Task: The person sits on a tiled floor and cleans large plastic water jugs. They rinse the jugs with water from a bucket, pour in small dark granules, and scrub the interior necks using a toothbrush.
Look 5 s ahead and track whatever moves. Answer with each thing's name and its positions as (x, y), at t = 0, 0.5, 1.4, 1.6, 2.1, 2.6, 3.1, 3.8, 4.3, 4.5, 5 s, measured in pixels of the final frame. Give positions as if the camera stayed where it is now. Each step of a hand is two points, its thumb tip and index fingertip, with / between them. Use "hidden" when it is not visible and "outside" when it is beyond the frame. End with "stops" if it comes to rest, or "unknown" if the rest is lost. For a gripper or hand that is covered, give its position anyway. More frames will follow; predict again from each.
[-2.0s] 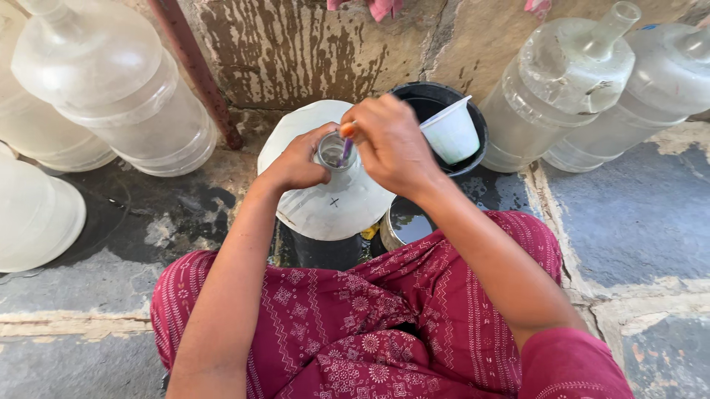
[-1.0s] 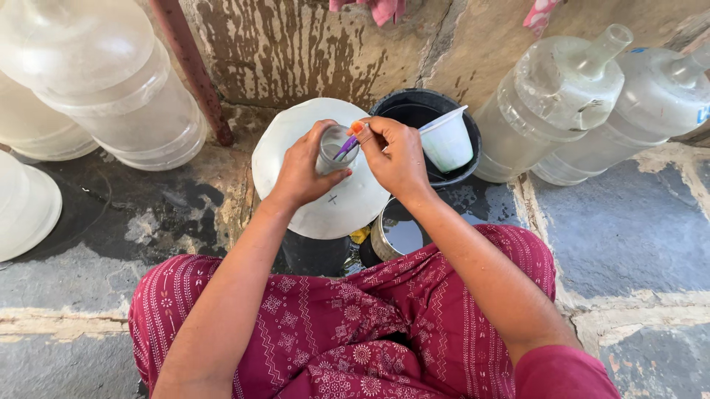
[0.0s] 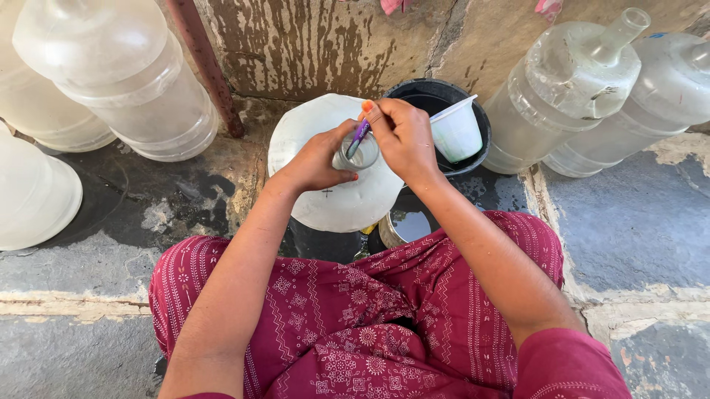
purple toothbrush: (359, 133) (358, 133) (371, 135) (357, 144) (353, 152) (355, 152) (359, 150) (359, 137) (352, 144) (385, 119) (382, 110)
left hand: (355, 180)/(360, 122) (356, 166)/(346, 117) (340, 178)/(352, 128) (343, 178)/(356, 125) (342, 181)/(356, 131) (342, 183)/(356, 135) (343, 182)/(360, 128) (334, 169)/(350, 124) (335, 177)/(345, 126) (334, 173)/(349, 128) (346, 169)/(352, 127)
right hand: (367, 106)/(368, 116) (370, 114)/(367, 120) (385, 119)/(381, 118) (365, 135)/(362, 130) (355, 143)/(351, 137) (355, 143)/(352, 140) (360, 139)/(357, 139) (366, 122)/(362, 120) (347, 124)/(353, 125) (405, 92)/(396, 96) (403, 79)/(393, 77)

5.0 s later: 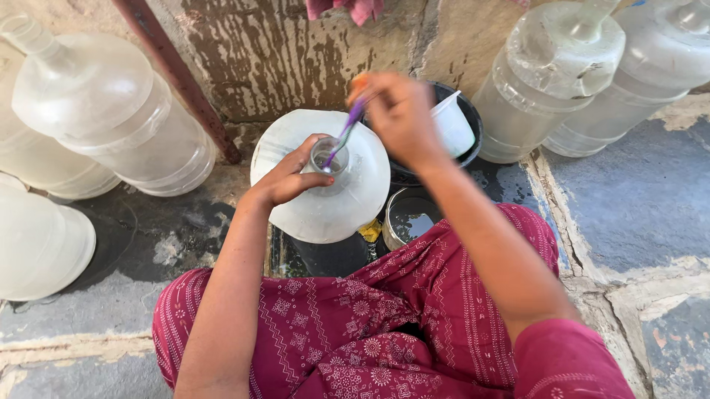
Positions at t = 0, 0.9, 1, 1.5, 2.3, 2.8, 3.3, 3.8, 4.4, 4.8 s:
purple toothbrush: (349, 123) (327, 151) (328, 143) (320, 157) (316, 160) (320, 162) (329, 142) (335, 140) (328, 161) (328, 147)
large translucent plastic water jug with an X mark: (321, 182) (316, 183) (316, 182) (314, 185) (311, 184) (310, 184) (310, 178) (303, 180) (314, 184) (310, 182)
left hand: (330, 183)/(332, 141) (329, 182)/(332, 140) (330, 181)/(332, 140) (328, 181)/(327, 134) (329, 181)/(335, 142) (332, 182)/(336, 140) (345, 178)/(316, 128) (332, 182)/(328, 137) (329, 196)/(332, 140) (326, 192)/(332, 144)
right hand: (366, 90)/(356, 89) (334, 125)/(329, 128) (331, 117)/(328, 122) (319, 132)/(319, 132) (319, 149)/(312, 144) (318, 144)/(309, 140) (331, 120)/(329, 125) (343, 126)/(340, 127) (319, 142)/(323, 141) (331, 129)/(331, 134)

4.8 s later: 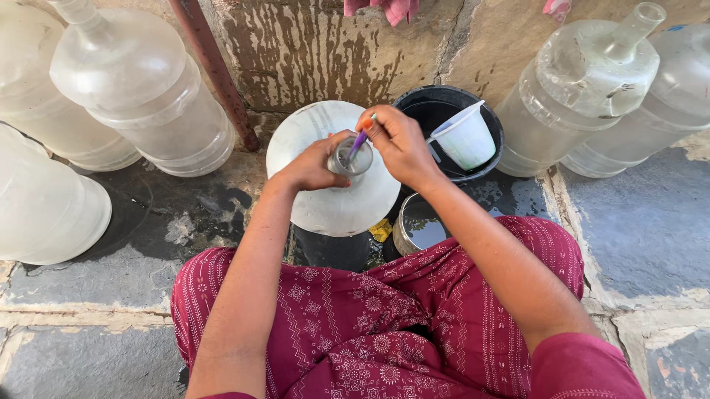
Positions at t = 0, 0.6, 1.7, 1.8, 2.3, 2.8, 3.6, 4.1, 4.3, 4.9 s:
left hand: (349, 186)/(359, 139) (357, 176)/(353, 130) (353, 172)/(356, 128) (352, 173)/(357, 131) (353, 174)/(360, 129) (348, 175)/(359, 135) (346, 180)/(361, 136) (341, 183)/(359, 140) stops
right hand: (365, 123)/(364, 129) (354, 130)/(354, 130) (347, 124)/(348, 121) (362, 118)/(361, 109) (363, 126)/(363, 127) (360, 127)/(357, 130) (373, 140)/(365, 137) (374, 146)/(372, 143) (353, 139)/(350, 137) (366, 129)/(362, 128)

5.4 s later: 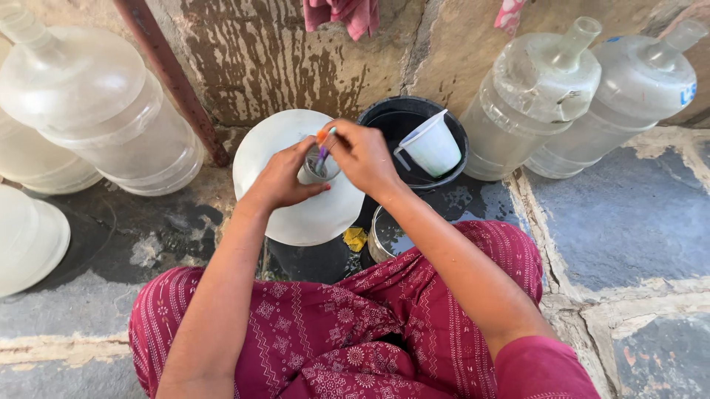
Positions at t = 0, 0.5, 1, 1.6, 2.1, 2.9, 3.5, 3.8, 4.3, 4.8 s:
purple toothbrush: (323, 153) (326, 156) (318, 165) (325, 148) (318, 164) (325, 164) (317, 154) (324, 154) (306, 179) (318, 163)
left hand: (327, 187)/(318, 138) (321, 200)/(328, 143) (320, 199)/(322, 160) (322, 195)/(328, 138) (336, 190)/(333, 147) (317, 202)/(327, 158) (335, 176)/(317, 136) (317, 194)/(322, 146) (312, 197)/(317, 164) (317, 195)/(319, 148)
right hand: (326, 138)/(324, 137) (327, 143)/(327, 147) (316, 156)/(315, 150) (330, 126)/(327, 139) (318, 159)/(314, 152) (322, 147)/(324, 151) (316, 141)/(317, 140) (327, 135)/(326, 139) (302, 176)/(310, 166) (329, 150)/(327, 147)

